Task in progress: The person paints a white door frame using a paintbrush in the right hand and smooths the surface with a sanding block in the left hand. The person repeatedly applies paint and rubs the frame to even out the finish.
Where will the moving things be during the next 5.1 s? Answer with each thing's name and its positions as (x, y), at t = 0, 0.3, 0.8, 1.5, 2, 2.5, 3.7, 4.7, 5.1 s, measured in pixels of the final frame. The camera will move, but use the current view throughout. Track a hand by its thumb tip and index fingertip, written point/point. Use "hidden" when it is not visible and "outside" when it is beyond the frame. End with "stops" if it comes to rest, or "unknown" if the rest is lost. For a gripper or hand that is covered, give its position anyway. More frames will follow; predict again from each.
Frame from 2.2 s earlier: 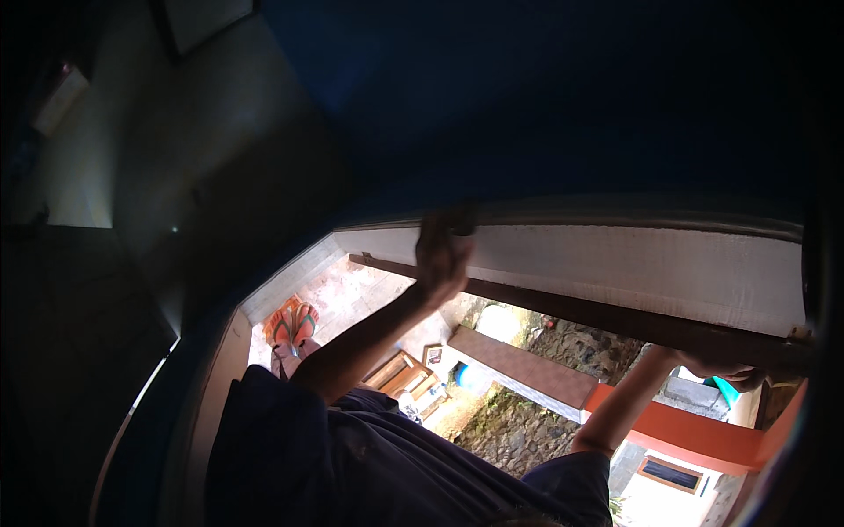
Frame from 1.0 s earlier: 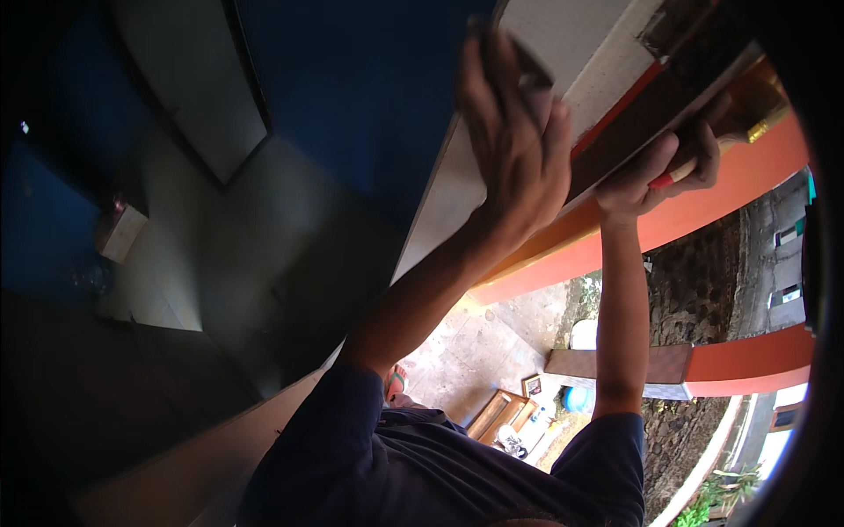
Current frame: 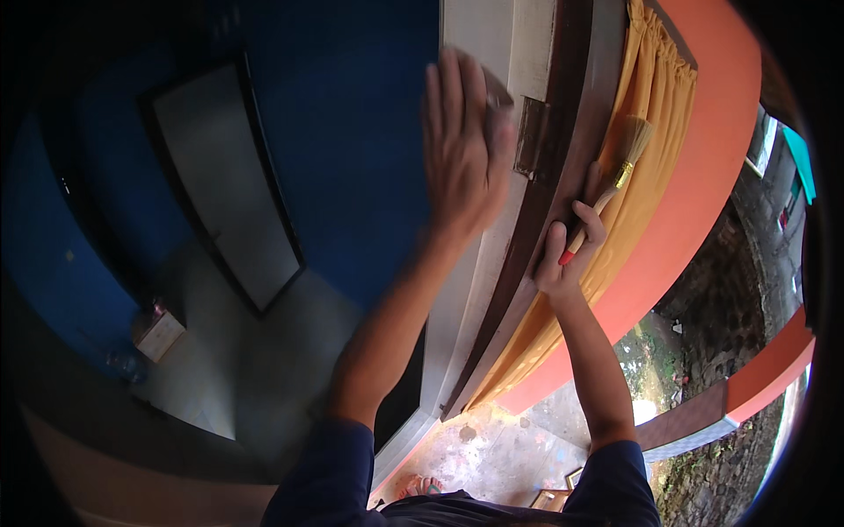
paintbrush with red-tipped wooden handle: (612, 188) (610, 182) (614, 183) (613, 186) (619, 187) hidden (616, 166) (450, 58) (431, 297)
folded brown sandpaper: (494, 97) (491, 237) (500, 104) outside outside (484, 42) (460, 272) (462, 296) (459, 341)
left hand: (513, 157)/(469, 95) (510, 246)/(480, 188) (522, 116)/(481, 56) (500, 4)/outside (501, 18)/outside (496, 50)/(461, 5) (470, 284)/(449, 247) (472, 318)/(458, 281) (464, 357)/(452, 326)

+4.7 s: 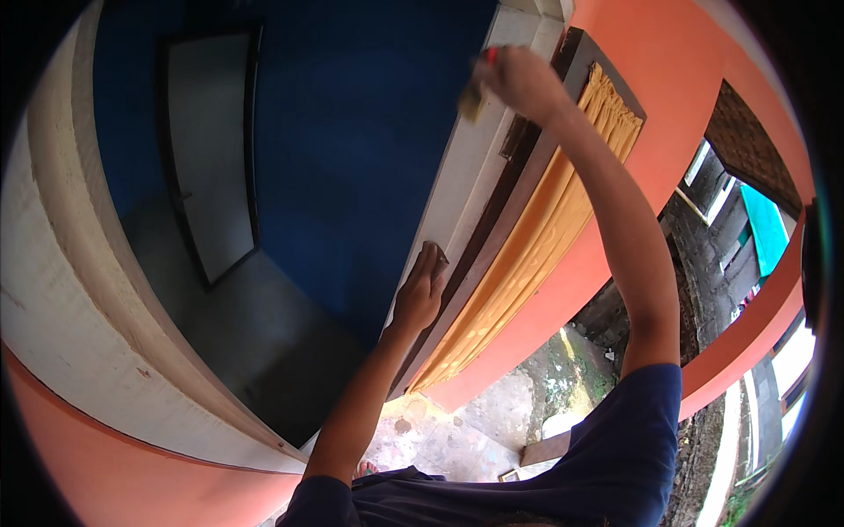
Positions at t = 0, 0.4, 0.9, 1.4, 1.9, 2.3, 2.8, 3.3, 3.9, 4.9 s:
paintbrush with red-tipped wooden handle: (477, 84) (415, 251) (410, 242) (435, 224) (395, 312) (439, 280) (491, 239) (457, 301) (506, 248) (508, 263)
folded brown sandpaper: (438, 256) (426, 300) (385, 349) (352, 375) (337, 382) (346, 378) (363, 372) (369, 312) (446, 203) (507, 108)
left hand: (443, 274)/(436, 243) (429, 313)/(421, 288) (391, 356)/(390, 343) (358, 379)/(354, 367) (348, 386)/(342, 384) (356, 381)/(348, 382) (371, 373)/(366, 390) (379, 318)/(376, 317) (453, 213)/(444, 182) (519, 114)/(505, 75)
right hand: (478, 69)/(492, 73) (414, 256)/(419, 252) (402, 262)/(405, 251) (423, 222)/(431, 231) (394, 309)/(398, 313) (437, 302)/(438, 292) (483, 269)/(489, 252) (464, 322)/(460, 313) (467, 263)/(482, 253) (468, 276)/(482, 266)

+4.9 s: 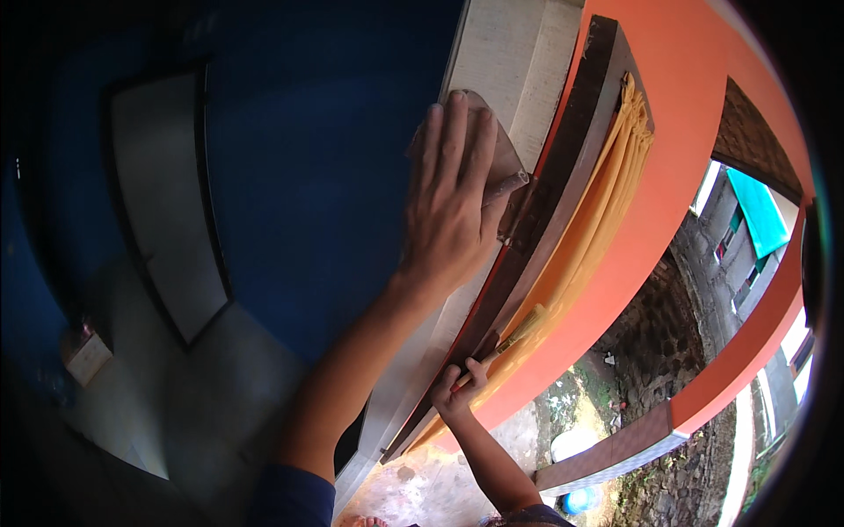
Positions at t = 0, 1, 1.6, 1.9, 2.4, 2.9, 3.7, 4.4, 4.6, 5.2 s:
paintbrush with red-tipped wooden handle: (501, 347) (491, 341) (484, 340) (482, 342) (488, 340) (486, 341) (495, 334) (490, 317) (486, 321) (475, 334)
folded brown sandpaper: (492, 155) (513, 30) outside outside (528, 24) (488, 24) (434, 212) hidden hidden hidden
left hand: (511, 164)/(485, 100) (550, 53)/(486, 1) outside outside (552, 26)/outside (514, 50)/(454, 3) (450, 232)/(406, 182) unknown
right hand: (453, 366)/(469, 356) (446, 363)/(459, 357) (439, 360)/(453, 354) (439, 359)/(455, 354) (437, 358)/(453, 353) (441, 362)/(456, 355) (446, 355)/(459, 348) (446, 331)/(461, 320) (448, 337)/(458, 325) (443, 345)/(454, 336)

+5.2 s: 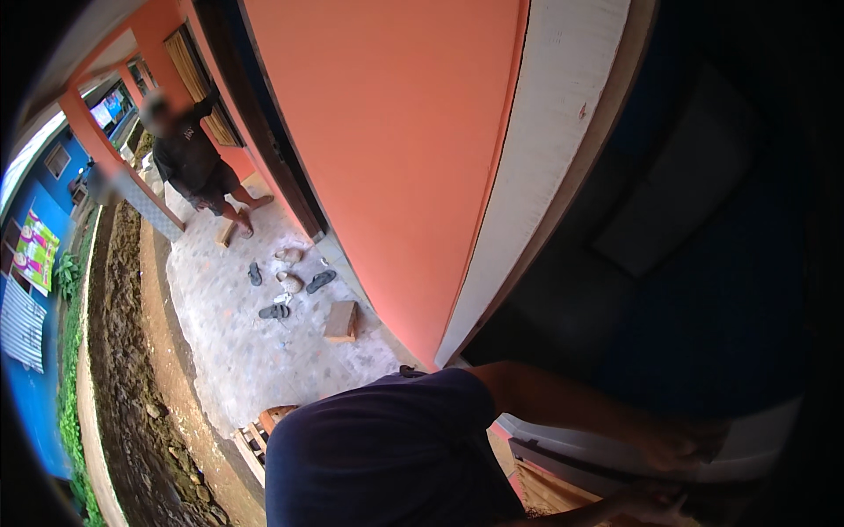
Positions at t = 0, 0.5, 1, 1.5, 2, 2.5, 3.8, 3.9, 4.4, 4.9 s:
paintbrush with red-tipped wooden handle: (678, 514) (677, 504) (675, 504) (680, 517) outside (670, 520) outside stops
folded brown sandpaper: hidden hidden hidden hidden hidden (696, 460) (660, 486) (661, 487) (668, 488) (674, 492)
right hand: (682, 486)/(687, 494) (681, 486)/(686, 492) (679, 486)/(684, 494) (678, 487)/(686, 495) (674, 482)/(685, 496) (656, 470)/(685, 496) (644, 496)/(667, 489) (641, 501)/(669, 492) (664, 491)/(676, 494) (655, 498)/(676, 503)

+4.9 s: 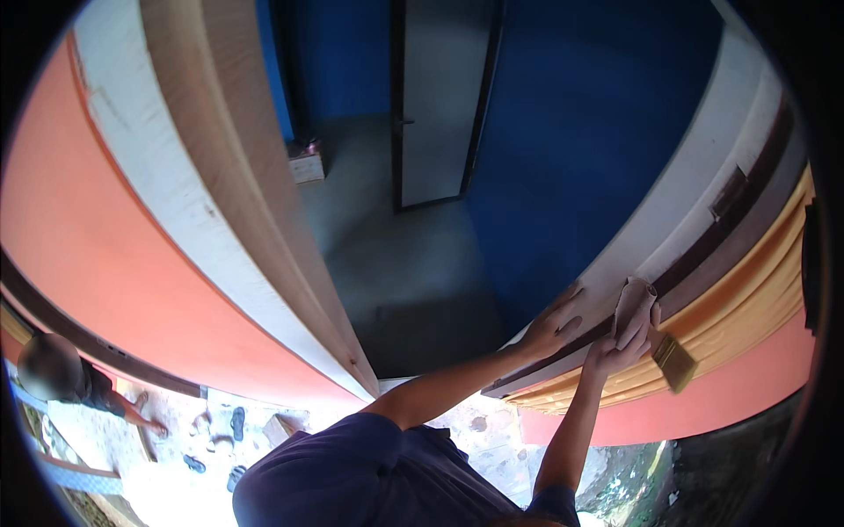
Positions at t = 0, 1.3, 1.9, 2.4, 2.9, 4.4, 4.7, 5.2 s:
paintbrush with red-tipped wooden handle: (662, 348) (645, 103) (665, 92) (714, 71) (599, 238) (753, 214) (554, 357) (586, 308)
folded brown sandpaper: (633, 307) (493, 315) (500, 319) (513, 322) (505, 319) (501, 336) (491, 336) (469, 343)
left hand: (579, 320)/(581, 291) (501, 323)/(496, 324) (507, 328)/(501, 330) (519, 332)/(514, 333) (510, 330)/(505, 331) (500, 343)/(494, 347) (496, 340)/(490, 345) (475, 342)/(473, 337)
right hand: (622, 325)/(646, 309) (674, 198)/(644, 131) (675, 150)/(665, 118) (706, 93)/(709, 92) (611, 247)/(616, 244) (721, 245)/(723, 220) (556, 360)/(554, 349) (565, 334)/(562, 317)

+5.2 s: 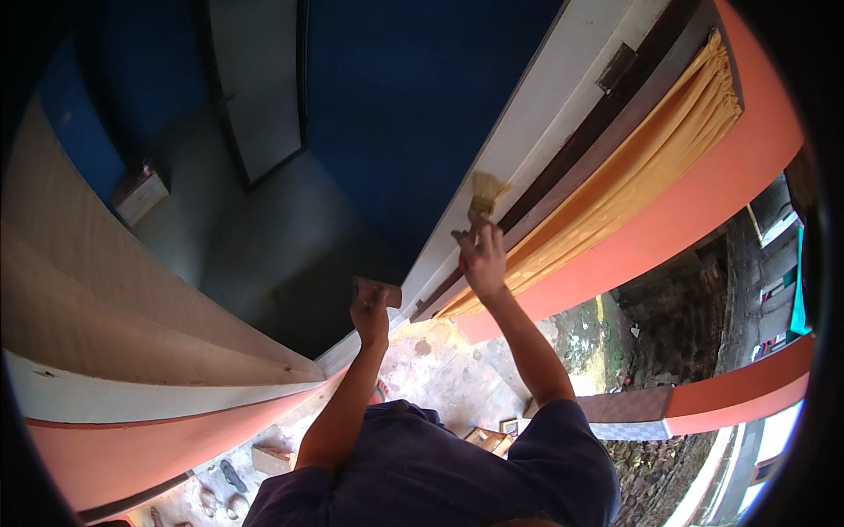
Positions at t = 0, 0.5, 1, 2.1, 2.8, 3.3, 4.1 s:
paintbrush with red-tipped wooden handle: (480, 211) (512, 233) (551, 184) (539, 182) stops
folded brown sandpaper: (380, 292) (385, 277) (447, 193) (496, 209) (464, 210) (501, 138) (519, 93)
left hand: (385, 289)/(380, 285) (399, 283)/(389, 278) (450, 211)/(441, 183) (505, 234)/(487, 201) (476, 214)/(456, 190) (512, 154)/(493, 122) (527, 92)/(525, 84)
right hand: (470, 244)/(460, 229) (506, 224)/(500, 226) (567, 151)/(562, 150) (573, 157)/(564, 128) (573, 161)/(562, 132) (570, 165)/(559, 137) (555, 169)/(551, 161)

